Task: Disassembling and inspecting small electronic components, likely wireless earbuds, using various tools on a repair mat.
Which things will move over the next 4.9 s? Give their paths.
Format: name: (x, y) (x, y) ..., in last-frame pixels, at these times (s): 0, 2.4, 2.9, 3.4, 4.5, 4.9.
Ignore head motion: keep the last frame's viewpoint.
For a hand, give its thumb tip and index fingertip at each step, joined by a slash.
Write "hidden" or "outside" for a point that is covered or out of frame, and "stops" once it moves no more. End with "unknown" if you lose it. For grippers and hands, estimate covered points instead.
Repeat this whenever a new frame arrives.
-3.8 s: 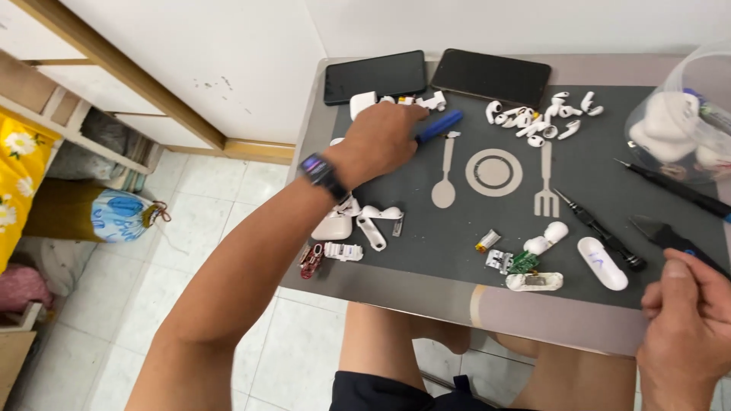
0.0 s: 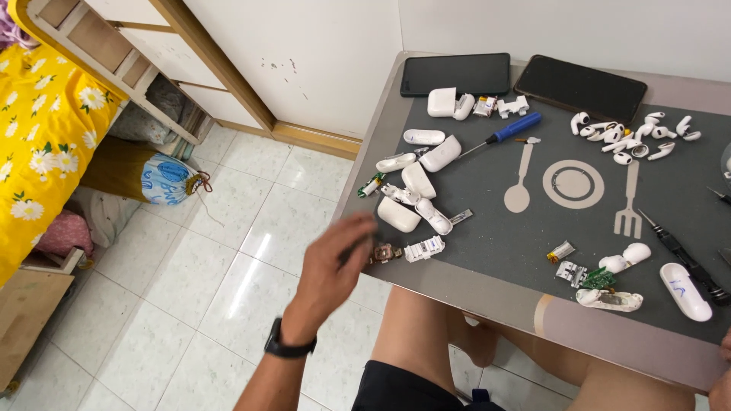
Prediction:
narrow green circuit board with battery: (370, 186) (367, 186) (368, 184) (502, 275) (350, 173) (379, 188)
left hand: (371, 242)/(379, 223) (359, 201)/(362, 181) (361, 200)/(360, 181) (480, 290)/(491, 263) (342, 181)/(346, 171) (356, 193)/(364, 185)

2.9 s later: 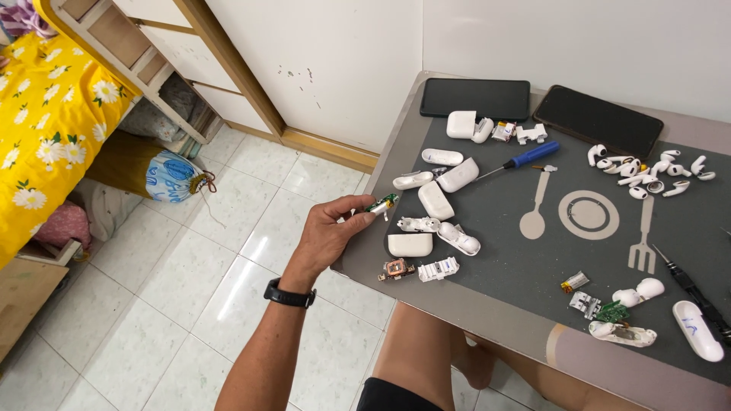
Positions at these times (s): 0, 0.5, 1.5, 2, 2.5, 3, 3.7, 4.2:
narrow green circuit board with battery: (383, 204) (520, 311) (365, 191) (389, 207) stops
white case shell with green circuit board: (621, 331) (621, 331) (621, 331) (621, 331) (621, 331) (621, 331) (637, 350) (622, 351)
left hand: (374, 220)/(374, 200) (496, 324)/(508, 297) (355, 199)/(360, 188) (368, 211)/(377, 203) (359, 199)/(363, 185) (603, 354)/(595, 319) (609, 349)/(619, 334) (614, 323)/(599, 326)

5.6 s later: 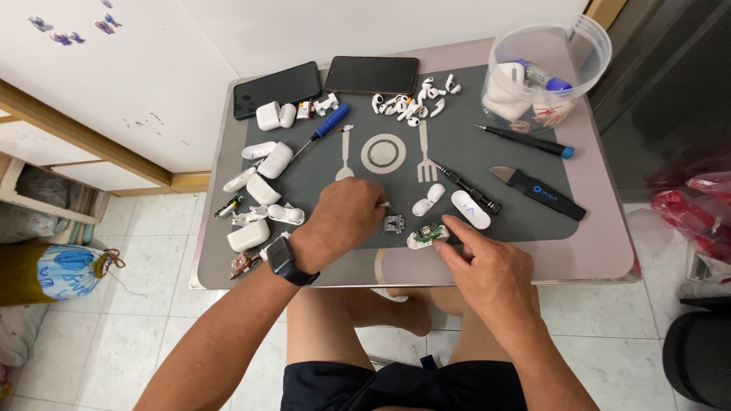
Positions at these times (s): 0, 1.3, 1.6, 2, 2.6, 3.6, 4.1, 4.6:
small silver battery with yellow tape: hidden (369, 237) (359, 231) (362, 232) (362, 239) (379, 257) (350, 224) (325, 195)
white case shell with green circuit board: (427, 236) (423, 235) (426, 235) (428, 237) (425, 236) (411, 232) (411, 232) (421, 237)
left hand: (376, 204)/(371, 215) (358, 241)/(364, 224) (346, 241)/(346, 218) (352, 244)/(349, 222) (361, 255)/(351, 229) (374, 270)/(373, 240) (322, 198)/(324, 179) (407, 245)/(415, 226)
right hand: (442, 245)/(446, 219) (432, 216)/(427, 207) (437, 215)/(434, 207) (436, 213)/(435, 204) (433, 216)/(430, 206) (387, 279)/(383, 249) (464, 310)/(464, 288) (431, 257)/(438, 235)

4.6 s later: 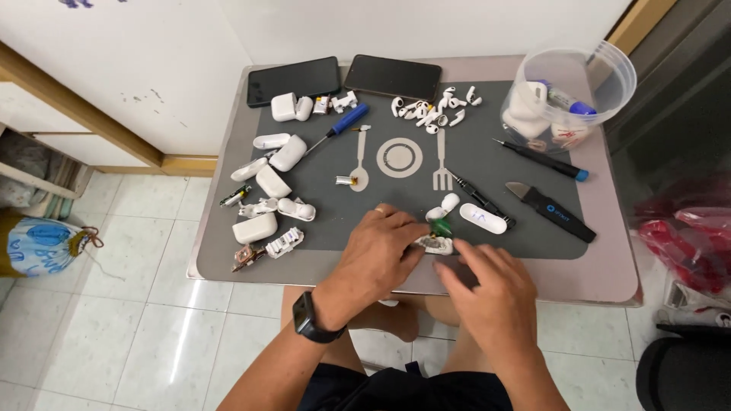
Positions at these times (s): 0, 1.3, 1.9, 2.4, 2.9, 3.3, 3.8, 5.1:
small silver battery with yellow tape: (346, 180) (346, 180) (346, 180) (346, 180) (346, 180) (346, 180) (346, 180) (359, 197)
white case shell with green circuit board: (434, 243) (441, 253) (449, 250) stops
left hand: (419, 250)/(428, 232) (419, 242)/(422, 241) (360, 196)/(364, 187) (364, 214)/(366, 204) (231, 206)/(239, 189) (217, 201)/(231, 195) (217, 204)/(224, 196) (354, 208)/(350, 208)
right hand: (442, 265)/(453, 244) (455, 257)/(455, 249) (494, 254)/(503, 238) (543, 244)/(544, 235) (540, 243)/(537, 237) (542, 242)/(543, 236) (468, 264)/(474, 238) (457, 259)/(464, 236)

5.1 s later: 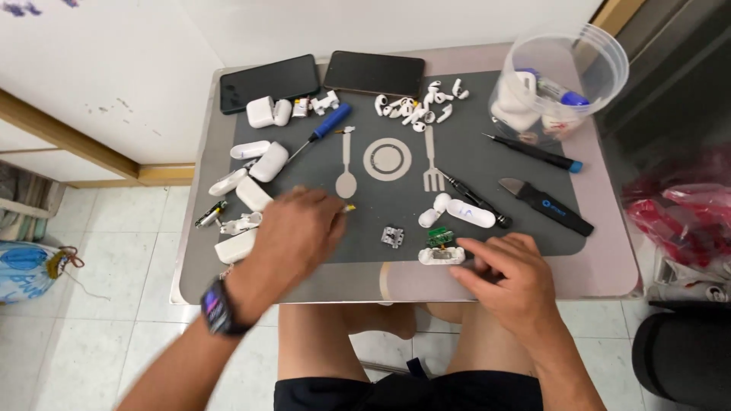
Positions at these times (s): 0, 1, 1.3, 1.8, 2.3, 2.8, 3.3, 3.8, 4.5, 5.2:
small silver battery with yellow tape: (346, 208) (458, 258) (460, 257) (457, 257) hidden hidden hidden hidden hidden hidden
white case shell with green circuit board: (441, 253) (455, 257) (456, 256) (455, 256) (452, 257) (449, 259) (454, 258) (459, 255) (461, 250) (464, 262)
left hand: (341, 220)/(338, 220) (436, 260)/(441, 253) (438, 269)/(444, 256) (439, 253)/(441, 259) (437, 253)/(425, 266) (438, 232)/(428, 248) (459, 254)/(451, 240) (447, 252)/(455, 242) (458, 248)/(467, 248) (454, 240)/(444, 255)
right hand: (453, 266)/(459, 242) (460, 266)/(462, 255) (463, 265)/(460, 254) (462, 263)/(458, 250) (463, 259)/(456, 253) (463, 256)/(456, 254) (440, 277)/(468, 248) (465, 265)/(470, 247) (473, 254)/(471, 241) (469, 251)/(468, 243)

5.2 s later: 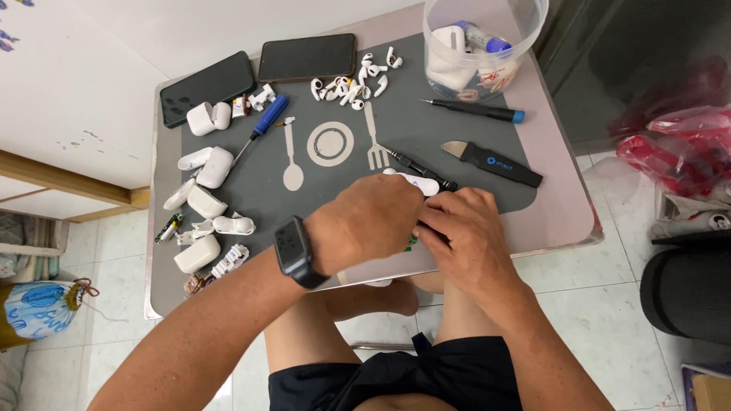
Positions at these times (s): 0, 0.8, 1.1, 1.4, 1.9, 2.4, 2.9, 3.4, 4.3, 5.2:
small silver battery with yellow tape: hidden hidden (398, 227) (396, 226) hidden hidden hidden (393, 227) (382, 232) (381, 245)
white case shell with green circuit board: (412, 236) (408, 226) (399, 229) (399, 227) (398, 226) (398, 225) (399, 225) (392, 229) (386, 230) (380, 245)
white double-domed case insert: (384, 186) (384, 186) (384, 186) (384, 186) (384, 186) (384, 186) (384, 186) (384, 186) (429, 180) (443, 183)
white oval lid with blue writing: (418, 184) (418, 184) (418, 184) (418, 184) (418, 184) (418, 184) (418, 184) (418, 184) (419, 172) (424, 166)
left hand: (398, 216)/(391, 233) (392, 248)/(398, 224) (398, 259)/(400, 251) (399, 254)/(404, 251) (387, 219)/(393, 224) (383, 239)/(392, 217) (386, 236)/(390, 226) (384, 252)/(377, 236) (379, 241)/(380, 226) (369, 217)/(366, 229)
right hand: (415, 225)/(412, 217) (416, 225)/(413, 215) (419, 226)/(414, 213) (424, 231)/(409, 212) (413, 231)/(407, 216) (410, 228)/(408, 215) (411, 229)/(409, 218) (394, 249)/(404, 243) (434, 188)/(420, 182) (395, 247)/(394, 233)

